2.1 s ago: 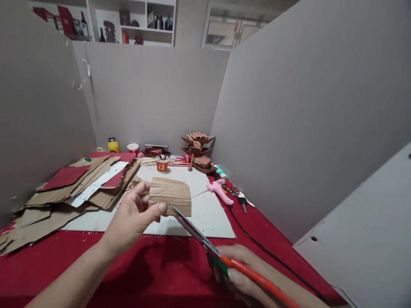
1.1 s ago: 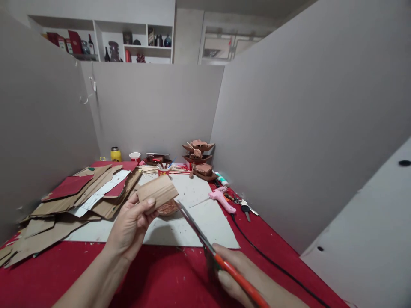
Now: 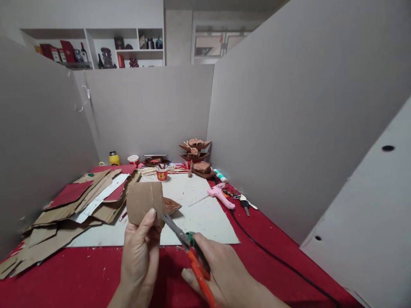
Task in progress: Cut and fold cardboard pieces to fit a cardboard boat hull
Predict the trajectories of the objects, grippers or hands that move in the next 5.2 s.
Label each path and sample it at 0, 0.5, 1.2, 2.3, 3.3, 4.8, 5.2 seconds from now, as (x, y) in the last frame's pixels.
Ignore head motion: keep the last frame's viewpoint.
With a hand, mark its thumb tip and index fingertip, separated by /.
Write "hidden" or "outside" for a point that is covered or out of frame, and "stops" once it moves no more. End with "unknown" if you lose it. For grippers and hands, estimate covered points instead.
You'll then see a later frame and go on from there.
small brown cardboard piece: (145, 202) (144, 202) (145, 205) (141, 207) (136, 238) (136, 247) (134, 245)
left hand: (155, 208)/(147, 196) (154, 208)/(146, 202) (157, 212)/(147, 206) (155, 212)/(144, 202) (140, 244)/(143, 243) (138, 242)/(143, 236) (139, 246)/(142, 240)
right hand: (182, 270)/(195, 260) (179, 269)/(193, 260) (181, 270)/(196, 265) (176, 259)/(188, 250) (188, 274)/(199, 260) (182, 268)/(195, 256) (189, 271)/(201, 253)

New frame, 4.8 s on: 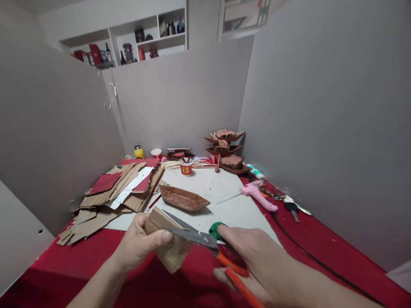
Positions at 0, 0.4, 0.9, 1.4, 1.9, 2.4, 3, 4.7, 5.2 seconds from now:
small brown cardboard piece: (168, 240) (167, 239) (172, 249) (171, 253) (169, 249) (192, 183) (184, 181) (166, 192) (162, 193)
scissors with orange and green handles: (214, 244) (217, 241) (222, 252) (218, 251) (224, 229) (228, 213) (219, 219) (209, 243) (217, 236)
left hand: (170, 237)/(174, 231) (172, 240)/(174, 235) (173, 245)/(174, 237) (172, 244)/(173, 237) (173, 247)/(175, 235) (164, 198)/(164, 197) (196, 192)/(191, 192) (160, 183)/(159, 191) (157, 206)/(164, 188)
right hand: (216, 269)/(231, 259) (225, 274)/(239, 257) (226, 277)/(245, 268) (223, 276)/(240, 266) unknown

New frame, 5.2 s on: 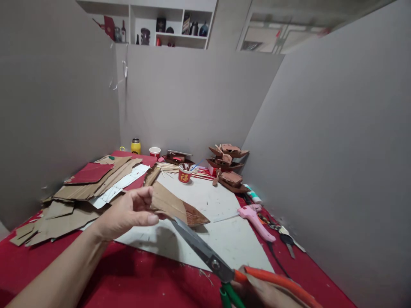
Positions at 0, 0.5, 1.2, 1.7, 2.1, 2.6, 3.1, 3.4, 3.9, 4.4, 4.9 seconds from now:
small brown cardboard piece: (167, 204) (160, 206) (182, 241) (185, 243) (185, 257) (182, 250) (188, 254) (190, 258) (193, 269) (191, 262) (187, 266)
scissors with orange and green handles: (227, 271) (233, 262) (225, 258) (234, 267) (229, 278) (228, 281) (227, 279) (226, 274) (228, 285) (230, 278) (227, 285)
left hand: (160, 221)/(169, 196) (162, 204)/(160, 198) (190, 245)/(182, 233) (192, 259)/(182, 239) (196, 275)/(177, 252) (193, 265)/(176, 242) (199, 264)/(178, 243) (189, 258)/(171, 253) (192, 265)/(172, 263) (188, 267)/(169, 265) (187, 267)/(165, 262)

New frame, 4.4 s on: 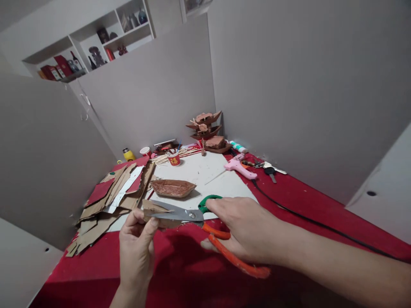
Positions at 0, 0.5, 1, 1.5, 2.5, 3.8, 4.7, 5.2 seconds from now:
small brown cardboard piece: (159, 215) (157, 217) (156, 217) (158, 220) (163, 229) (167, 233) (170, 237) (167, 227)
scissors with orange and green handles: (200, 216) (198, 222) (197, 219) (197, 225) (203, 232) (206, 234) (206, 233) (198, 223)
red printed cardboard scrap: hidden hidden hidden hidden (153, 252) (160, 260) (161, 265) hidden
left hand: (155, 217)/(147, 222) (154, 217)/(144, 221) (151, 216)/(143, 219) (154, 218)/(144, 223) (151, 223)/(150, 221) (153, 225)/(147, 224) (156, 229)/(150, 225) (157, 219)/(151, 217)
right hand: (204, 243)/(216, 223) (199, 247)/(214, 227) (199, 246)/(213, 223) (200, 255)/(212, 230) (206, 259)/(221, 240) (210, 262)/(225, 244) (208, 260)/(223, 240) (202, 243)/(216, 229)

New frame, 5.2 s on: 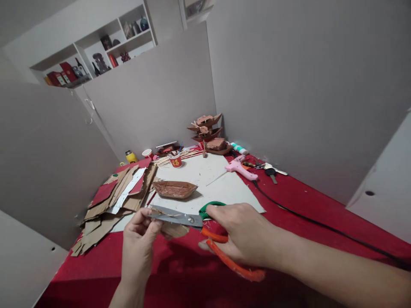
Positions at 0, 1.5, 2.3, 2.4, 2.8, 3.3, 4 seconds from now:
small brown cardboard piece: (170, 225) (159, 222) (148, 213) (148, 212) (172, 201) (179, 182) (193, 178)
scissors with orange and green handles: (200, 222) (200, 223) (221, 185) stops
left hand: (160, 218)/(155, 216) (149, 217)/(140, 223) (136, 223)/(129, 230) (138, 222)/(130, 230) (162, 211)/(155, 218) (175, 195)/(176, 188) (188, 188)/(191, 181)
right hand: (204, 241)/(217, 229) (206, 238)/(219, 231) (224, 191)/(235, 195) (225, 191)/(236, 195) (195, 189)/(192, 207) (185, 188)/(183, 189) (190, 192)/(187, 186)

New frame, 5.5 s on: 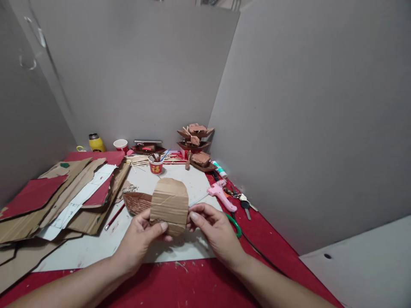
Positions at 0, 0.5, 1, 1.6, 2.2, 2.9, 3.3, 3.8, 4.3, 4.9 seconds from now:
small brown cardboard piece: (170, 206) (175, 207) (149, 197) (150, 204) (152, 202) (151, 196) (153, 202) (151, 207) (153, 212) (154, 212)
brown cardboard boat hull: (140, 204) (140, 204) (140, 204) (140, 204) (140, 204) (143, 191) (141, 196) (137, 200) (139, 204) (136, 204)
left hand: (170, 223)/(171, 214) (171, 227)/(172, 220) (144, 198)/(149, 198) (144, 206)/(146, 208) (147, 204)/(148, 206) (144, 197)/(149, 195) (145, 203)/(150, 204) (140, 214)/(144, 218) (141, 218)/(144, 223) (145, 209)/(146, 212)
right hand: (191, 214)/(188, 214) (196, 211)/(190, 191) (166, 193)/(164, 194) (165, 202)/(164, 203) (164, 200)/(164, 201) (164, 197)/(163, 197) (165, 202)/(165, 204) (165, 207)/(165, 207) (170, 210)/(167, 214) (170, 213)/(166, 219)

